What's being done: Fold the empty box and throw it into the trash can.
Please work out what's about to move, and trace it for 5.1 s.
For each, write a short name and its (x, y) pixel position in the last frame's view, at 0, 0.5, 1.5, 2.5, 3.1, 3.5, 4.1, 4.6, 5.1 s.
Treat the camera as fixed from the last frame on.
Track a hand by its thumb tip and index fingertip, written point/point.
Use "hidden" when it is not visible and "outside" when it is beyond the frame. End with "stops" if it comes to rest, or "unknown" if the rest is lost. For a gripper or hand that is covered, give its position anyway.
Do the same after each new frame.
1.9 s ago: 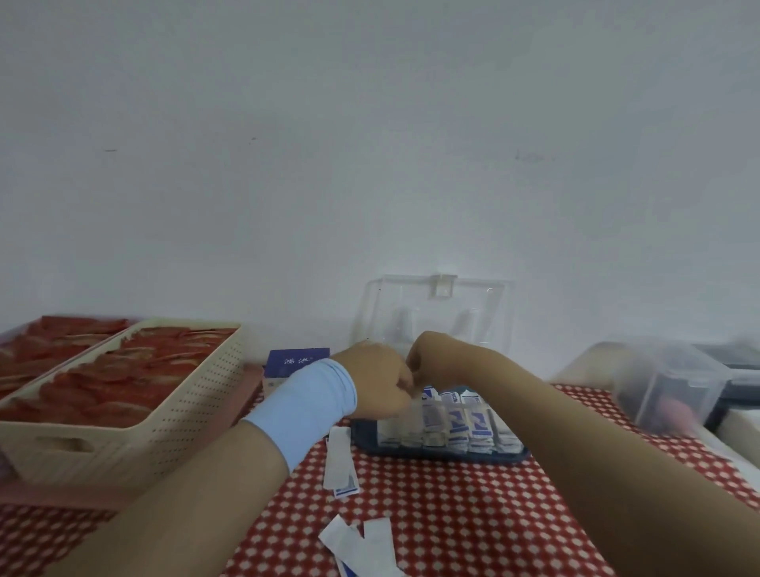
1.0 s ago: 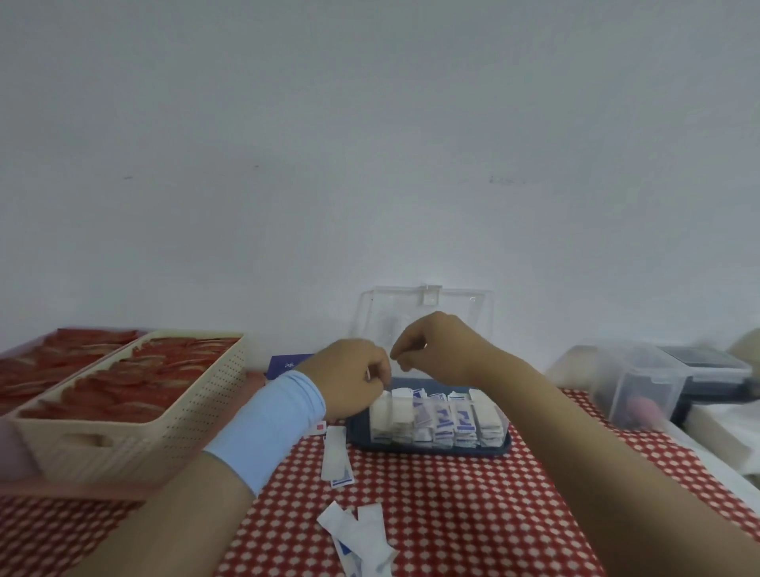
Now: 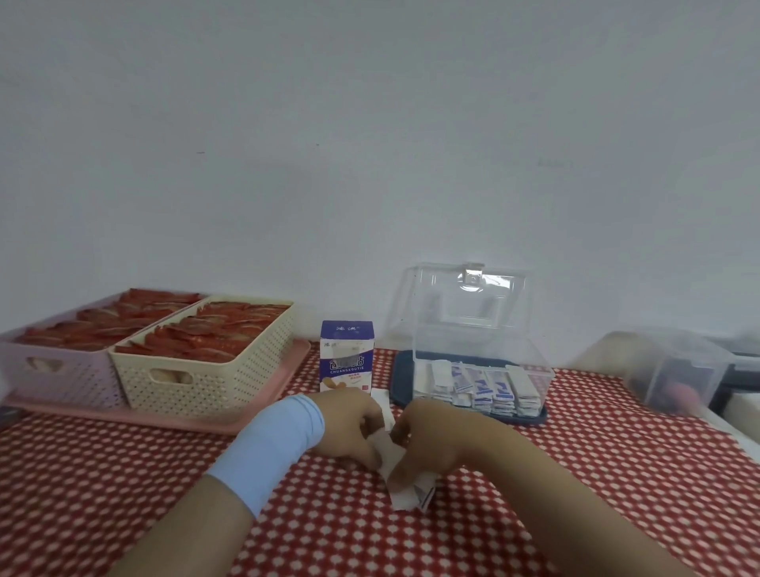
bunch of white wrapped bandages: (404, 473) (417, 399) (402, 364) (399, 371) (398, 389) (409, 383) (427, 353) hidden hidden
left hand: (386, 460)/(385, 438) (389, 415)/(393, 405) (409, 359)/(411, 348) (404, 359)/(415, 357) (415, 371)/(429, 361) (417, 384)/(435, 369) (411, 313)/(424, 320) (434, 352)/(425, 366) (435, 364)/(406, 374)
right hand: (385, 480)/(388, 439) (419, 403)/(418, 399) (401, 364)/(381, 367) (381, 425)/(400, 376) (390, 385)/(399, 363) (428, 355)/(418, 359) (436, 327)/(437, 331) (435, 348)/(446, 355) (472, 346)/(466, 348)

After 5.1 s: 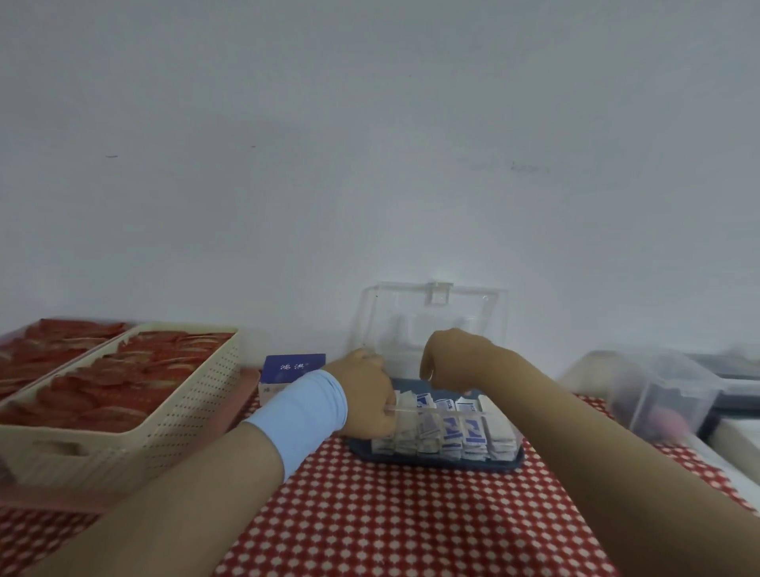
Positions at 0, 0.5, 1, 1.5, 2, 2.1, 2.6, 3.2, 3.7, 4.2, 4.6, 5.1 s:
purple and white bandage box: (289, 374) (289, 374) (289, 374) (289, 374) (289, 374) (289, 374) (289, 374) (289, 374) (289, 374) (289, 374) (289, 374) (291, 410)
clear plastic storage box lid: (433, 321) (433, 321) (433, 321) (433, 321) (433, 321) (433, 321) (437, 323) (440, 319) (451, 373) (436, 378) (436, 380) (439, 383)
left hand: (396, 408)/(363, 419) (420, 423)/(399, 427) (406, 417)/(363, 425) (400, 418)/(376, 420) (414, 423)/(399, 431) (415, 421)/(409, 421) (388, 339)/(367, 318) (399, 323)/(375, 268) (399, 388)/(412, 352) (420, 404)/(412, 368) (417, 401)/(411, 369) (298, 370)/(297, 337)
right hand: (440, 379)/(434, 380) (440, 395)/(423, 398) (422, 388)/(403, 388) (425, 381)/(392, 382) (446, 387)/(415, 387) (451, 387)/(415, 382) (500, 328)/(511, 307) (511, 318)/(508, 293) (520, 402)/(497, 358) (447, 410)/(439, 368) (439, 411)/(439, 370) (345, 382)/(338, 341)

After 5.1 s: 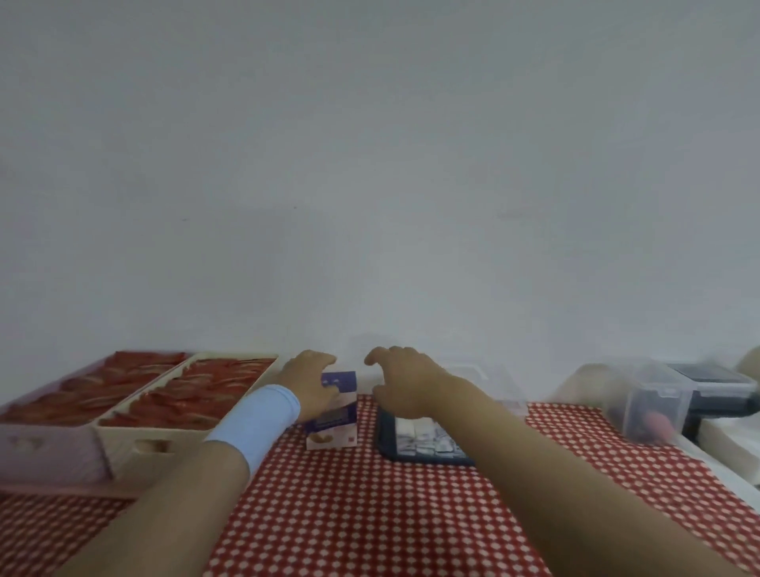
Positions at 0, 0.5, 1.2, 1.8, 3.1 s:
purple and white bandage box: (332, 412) (323, 387) (626, 343) hidden outside
left hand: (336, 381)/(333, 356) (309, 351)/(313, 357) (595, 308)/(584, 283) unknown
right hand: (375, 388)/(367, 357) (346, 370)/(337, 365) (676, 333)/(665, 293) unknown

